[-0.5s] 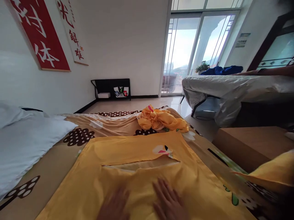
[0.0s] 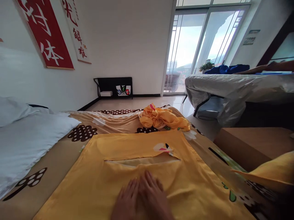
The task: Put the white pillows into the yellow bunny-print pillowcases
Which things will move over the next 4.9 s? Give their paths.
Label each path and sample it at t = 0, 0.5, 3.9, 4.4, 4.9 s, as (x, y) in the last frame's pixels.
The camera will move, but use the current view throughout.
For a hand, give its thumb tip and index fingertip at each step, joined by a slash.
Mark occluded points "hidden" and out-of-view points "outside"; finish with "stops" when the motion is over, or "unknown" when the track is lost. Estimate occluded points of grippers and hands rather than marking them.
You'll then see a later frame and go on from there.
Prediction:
yellow bunny-print pillowcase: (140, 171) (142, 172) (173, 163) stops
white pillow: (31, 144) (31, 144) hidden (154, 135) (180, 148)
left hand: (129, 201)/(135, 184) (108, 193)/(112, 178) unknown
right hand: (146, 189)/(143, 176) (175, 178)/(171, 172) (140, 155)/(151, 135) (171, 159)/(171, 155) (154, 140)/(175, 60)

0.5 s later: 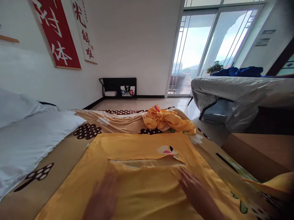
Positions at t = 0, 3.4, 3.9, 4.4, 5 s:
yellow bunny-print pillowcase: (145, 174) (179, 167) stops
white pillow: (33, 144) hidden (160, 138) (194, 154) (168, 135)
right hand: (179, 182)/(174, 176) (144, 157)/(157, 136) (176, 163)/(176, 158) (165, 142)/(192, 61) (146, 107)/(143, 104)

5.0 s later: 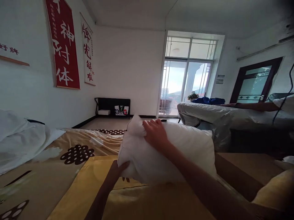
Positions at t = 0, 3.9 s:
yellow bunny-print pillowcase: (138, 197) (123, 204)
white pillow: (165, 153) (173, 164)
left hand: (130, 160)/(128, 168) (123, 185)/(125, 178)
right hand: (145, 128)/(143, 126) (141, 152)/(140, 156)

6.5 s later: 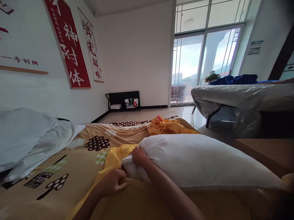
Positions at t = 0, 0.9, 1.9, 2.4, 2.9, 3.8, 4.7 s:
yellow bunny-print pillowcase: (129, 193) (129, 197) (135, 199) (130, 198) (120, 184) (118, 187) (123, 175)
white pillow: (198, 162) hidden (198, 170) (194, 172) (191, 168) (198, 169) (200, 178)
left hand: (126, 186)/(120, 187) (130, 177)/(126, 179) (151, 187)/(153, 191) (152, 185)/(145, 183) (140, 176)/(135, 183) (126, 143)/(127, 141) (141, 153)/(144, 145)

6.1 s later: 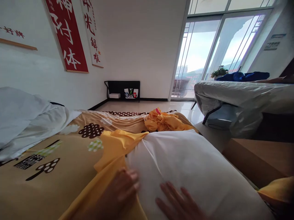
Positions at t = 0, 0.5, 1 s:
yellow bunny-print pillowcase: (110, 171) (111, 179) (112, 182)
left hand: (133, 186)/(140, 179) (151, 177)/(150, 184) (114, 218)/(116, 202)
right hand: (170, 213)/(156, 198) (146, 172)/(141, 167) (145, 189)/(140, 183)

